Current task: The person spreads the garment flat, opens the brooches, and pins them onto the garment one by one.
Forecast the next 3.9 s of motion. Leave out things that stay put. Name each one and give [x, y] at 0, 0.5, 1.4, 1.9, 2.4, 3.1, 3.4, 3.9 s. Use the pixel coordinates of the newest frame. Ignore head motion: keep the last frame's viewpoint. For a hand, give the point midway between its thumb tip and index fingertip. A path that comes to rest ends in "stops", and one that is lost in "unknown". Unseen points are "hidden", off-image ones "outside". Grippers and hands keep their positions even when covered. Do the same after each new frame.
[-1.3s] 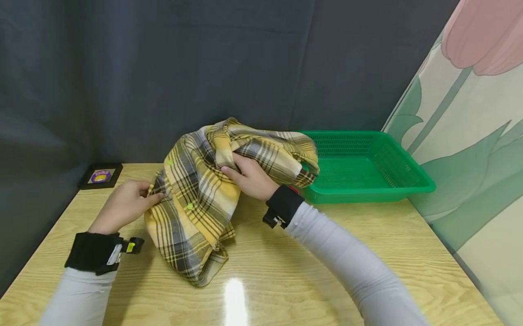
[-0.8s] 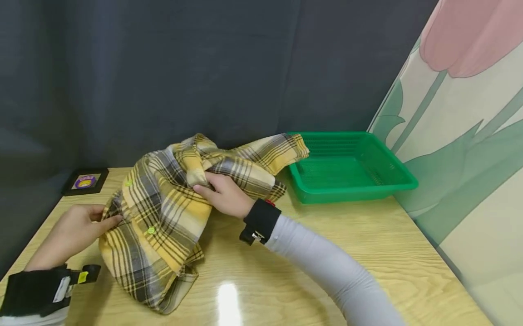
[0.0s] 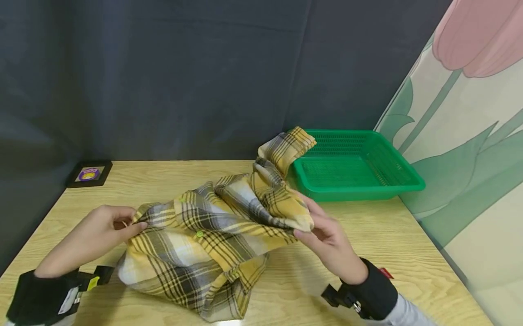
yellow plaid shirt: [219, 234] [230, 245] [229, 244] [228, 246] [247, 252] [247, 250] [245, 248] [240, 225]
left hand: [143, 229] [162, 228] [200, 204] [193, 225] [185, 231] [213, 192] [215, 196] [220, 148]
right hand: [294, 223] [312, 246] [266, 200] [321, 241] unknown

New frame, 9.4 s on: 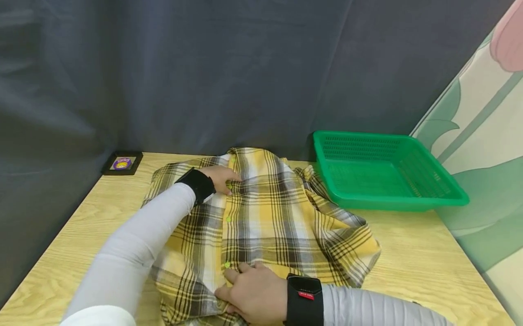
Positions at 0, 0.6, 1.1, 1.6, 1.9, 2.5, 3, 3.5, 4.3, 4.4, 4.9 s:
yellow plaid shirt: [255, 232] [251, 233] [245, 235] [238, 236] [235, 236] [227, 234] [222, 238] stops
left hand: [244, 187] [225, 187] [212, 195] [205, 199] [200, 202] [183, 215] [189, 205] [188, 195] [187, 203] [187, 205] [182, 211]
right hand: [226, 305] [246, 303] [258, 304] [282, 280] [284, 277] [294, 256] [299, 247] [302, 242] [300, 248] [302, 248] [307, 234]

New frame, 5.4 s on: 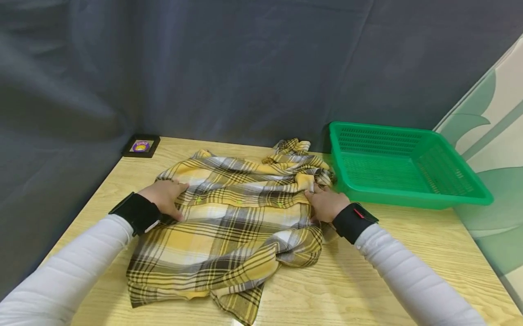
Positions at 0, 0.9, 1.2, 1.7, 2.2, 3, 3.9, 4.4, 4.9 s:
left hand: [194, 201] [193, 206] [187, 212] [184, 215] [185, 208] [275, 189] [296, 211] [293, 210] [290, 208]
right hand: [313, 206] [317, 202] [316, 203] [312, 204] [308, 202] [205, 276] [197, 294] [197, 302] [203, 299]

